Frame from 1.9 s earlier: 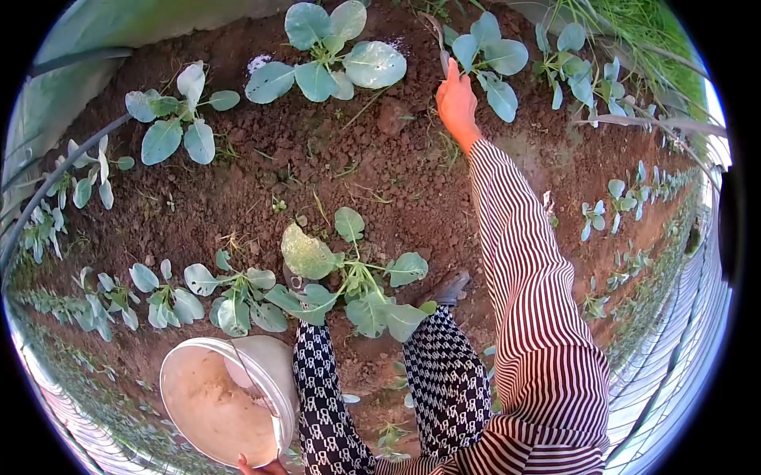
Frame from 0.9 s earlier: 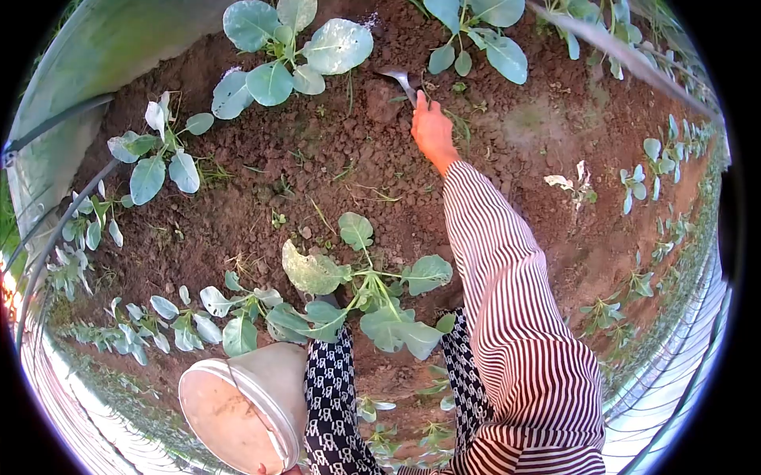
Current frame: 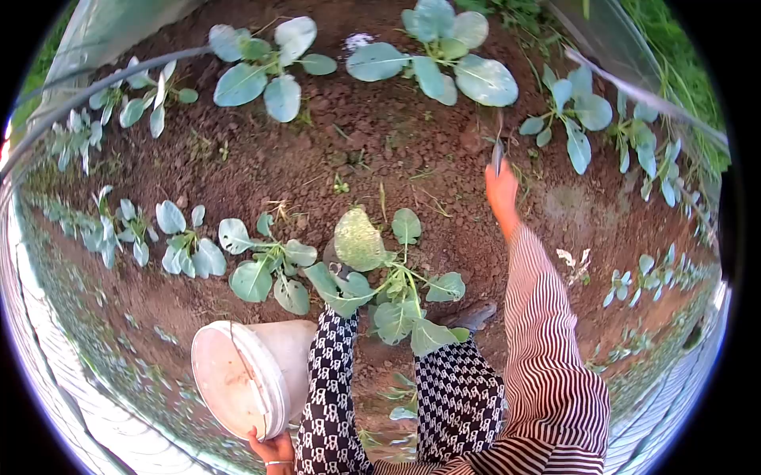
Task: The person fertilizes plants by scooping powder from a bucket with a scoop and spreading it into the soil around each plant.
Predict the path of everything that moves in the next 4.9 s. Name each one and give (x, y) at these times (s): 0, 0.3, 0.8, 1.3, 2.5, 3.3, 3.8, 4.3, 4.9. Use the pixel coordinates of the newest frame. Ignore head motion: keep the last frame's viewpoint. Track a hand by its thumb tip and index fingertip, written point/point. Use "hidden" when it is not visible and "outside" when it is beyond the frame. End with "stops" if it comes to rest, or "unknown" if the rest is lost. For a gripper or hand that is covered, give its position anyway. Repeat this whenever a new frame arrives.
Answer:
white plastic bucket: (252, 375) (247, 372) (237, 366) (231, 366) outside outside outside outside (510, 461)
metal scoop with gray handle: (498, 142) (338, 151) (335, 70) (356, 72) (606, 375) (613, 393) (613, 452) (575, 451) (526, 442)
left hand: (250, 429)/(256, 415) (242, 424)/(249, 410) (233, 420)/(244, 410) (228, 420)/(235, 406) outside outside outside outside (498, 474)/outside
right hand: (488, 167)/(495, 163) (370, 177)/(368, 164) (372, 69)/(351, 61) (393, 74)/(377, 66) (602, 392)/(595, 395) (610, 400)/(605, 400) (620, 450)/(619, 448) (538, 441)/(532, 435) (554, 441)/(545, 430)

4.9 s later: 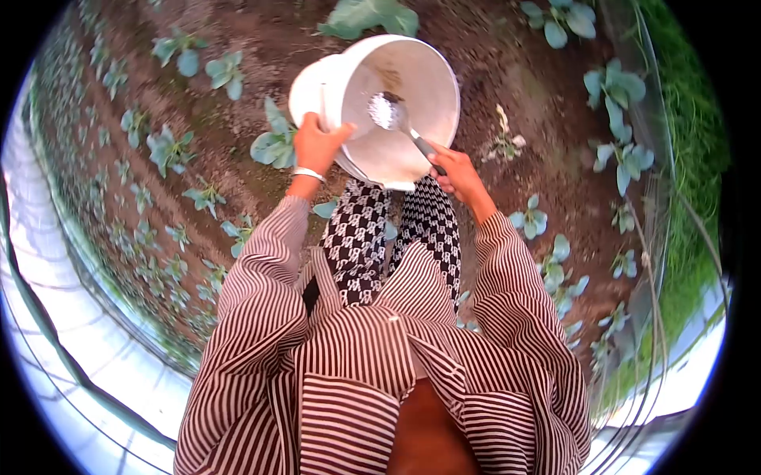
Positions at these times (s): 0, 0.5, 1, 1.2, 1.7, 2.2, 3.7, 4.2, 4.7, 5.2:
white plastic bucket: (378, 109) (392, 92) (397, 89) (398, 87) (399, 77) (397, 78) (390, 77) (393, 82) (403, 84) (409, 86)
metal scoop with gray handle: (402, 126) (469, 127) (478, 125) (439, 104) (389, 101) (396, 83) (471, 50) (505, 97) (476, 150) (472, 155)
left hand: (351, 126)/(324, 129) (358, 96)/(342, 100) (360, 90)/(351, 93) (360, 89)/(350, 89) (366, 79)/(358, 79) (363, 81)/(354, 81) (350, 78)/(344, 78) (352, 75)/(345, 76) (369, 76)/(360, 77) (378, 74)/(367, 76)
right hand: (433, 158)/(427, 143) (478, 155)/(477, 147) (478, 146)/(479, 142) (449, 131)/(450, 122) (399, 112)/(398, 113) (417, 99)/(413, 95) (458, 67)/(469, 59) (497, 106)/(508, 103) (463, 141)/(461, 145) (460, 153)/(462, 155)

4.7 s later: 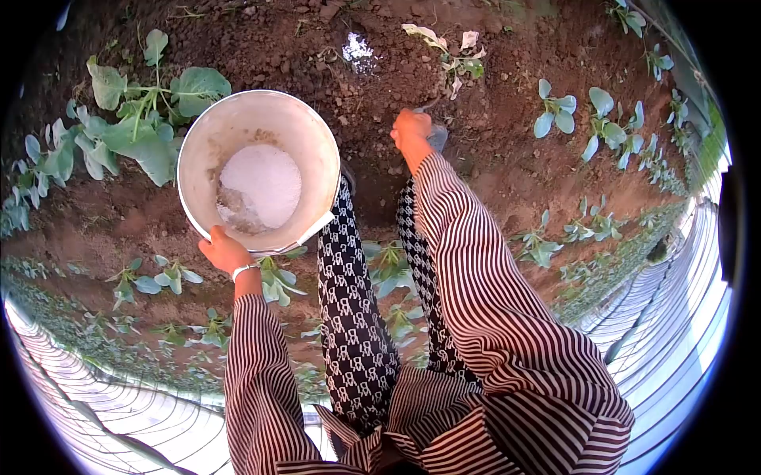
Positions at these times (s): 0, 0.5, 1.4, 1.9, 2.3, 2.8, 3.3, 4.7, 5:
white plastic bucket: (258, 172) (263, 169) (451, 127) (476, 100) (481, 99) (454, 95) (458, 89) (477, 67) (452, 75)
metal scoop with gray handle: (422, 110) (423, 129) (436, 106) (407, 86) (496, 128) (534, 101) (530, 91) (404, 92) (475, 86)
left hand: (218, 228)/(217, 232) (218, 221)/(219, 226) (394, 160)/(353, 158) (430, 99)/(402, 92) (439, 96)/(413, 84) (416, 89)/(395, 81) (431, 81)/(406, 75) (431, 78)/(403, 58) (374, 91)/(343, 86)
right hand: (398, 117)/(401, 122) (407, 142)/(411, 140) (448, 145)/(448, 133) (419, 110)/(411, 113) (518, 180)/(505, 159) (529, 130)/(536, 115) (522, 116)/(527, 103) (438, 105)/(426, 105) (531, 123)/(506, 105)

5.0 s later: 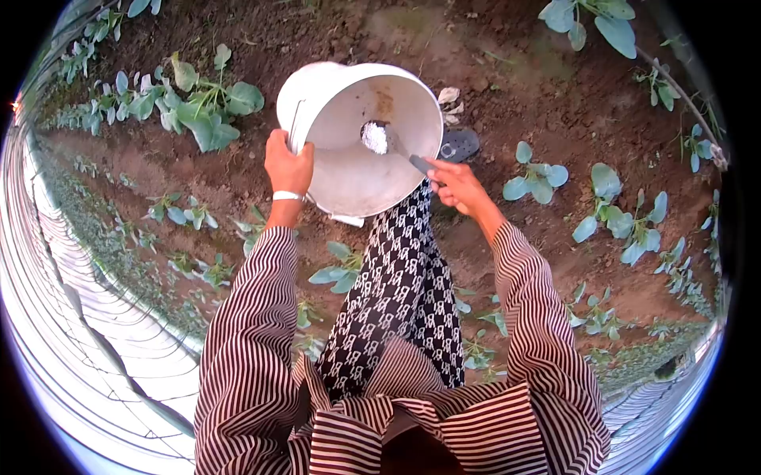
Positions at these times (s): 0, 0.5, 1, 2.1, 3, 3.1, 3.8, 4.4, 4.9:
white plastic bucket: (360, 138) (352, 119) (349, 103) (369, 112) (359, 104) (356, 101) (354, 104) (387, 129) (495, 151)
metal scoop with gray handle: (395, 145) (461, 22) outside (509, 24) outside outside outside (522, 117) (574, 232)
left hand: (304, 144)/(290, 140) (295, 142)/(280, 134) (305, 138)/(289, 127) (310, 135)/(299, 126) (303, 137)/(292, 126) (303, 137)/(291, 125) (307, 138)/(291, 126) (321, 132)/(308, 128) (455, 166)/(425, 151)
right hand: (434, 177)/(426, 161) (496, 53)/(488, 45) outside (510, 51)/(518, 34) (453, 26)/(450, 4) (433, 11)/outside outside (516, 140)/(526, 127) (560, 284)/(566, 260)

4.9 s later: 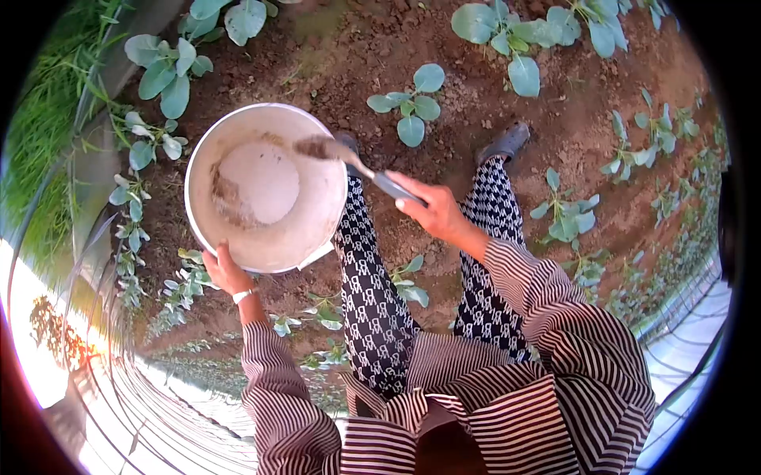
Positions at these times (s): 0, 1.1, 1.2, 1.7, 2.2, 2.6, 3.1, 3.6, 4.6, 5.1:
white plastic bucket: (265, 188) (319, 94) (317, 92) (317, 85) (305, 90) (305, 97) (307, 97) (311, 96) (330, 90) (342, 88)
metal scoop with gray handle: (352, 160) (322, 95) (324, 91) outside outside outside outside outside (334, 79) (380, 81)
left hand: (221, 243)/(221, 243) (263, 121)/(253, 128) (260, 121)/(251, 129) (258, 118)/(247, 123) (252, 132)/(242, 132) (255, 144)/(246, 142) (252, 142)/(245, 140) (255, 138)/(246, 138) (290, 121)/(272, 124) (294, 117)/(276, 121)
right hand: (403, 204)/(394, 176) (358, 92)/(362, 98) (367, 90)/(366, 94) outside outside outside outside outside (351, 94)/(348, 85) (434, 94)/(419, 89)

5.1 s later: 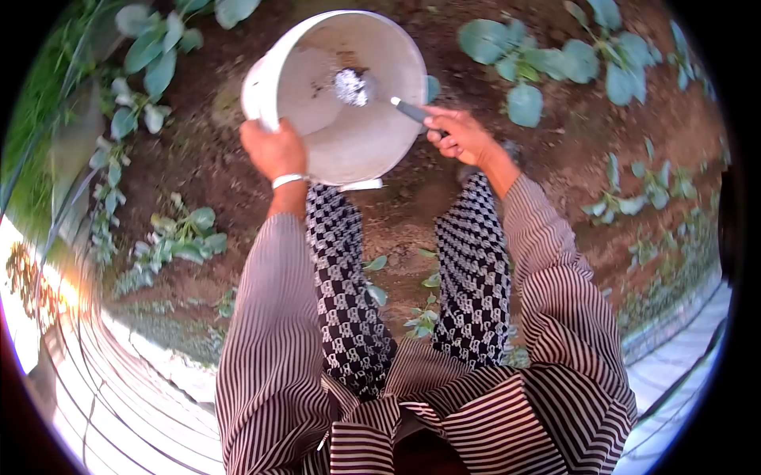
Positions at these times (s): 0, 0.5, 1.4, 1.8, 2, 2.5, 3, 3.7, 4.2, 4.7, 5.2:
white plastic bucket: (337, 97) (347, 95) (341, 95) (342, 95) (342, 94) (361, 87) (419, 7) outside outside outside outside
metal scoop with gray handle: (378, 96) (475, 105) (473, 59) (468, 66) (473, 48) (507, 115) (592, 168) (600, 33) outside outside outside
left hand: (281, 123)/(262, 123) (278, 117)/(263, 120) (270, 117)/(258, 121) (269, 116)/(258, 121) (270, 116)/(258, 119) (283, 119)/(268, 122) (325, 48)/(307, 44) outside outside outside outside
right hand: (432, 123)/(418, 111) (482, 127)/(481, 120) (472, 93)/(480, 70) (487, 96)/(480, 73) (488, 96)/(485, 72) (517, 162)/(521, 135) (594, 195)/(587, 194) (608, 63)/(602, 65) outside (458, 8)/(449, 9) (592, 29)/(575, 17)

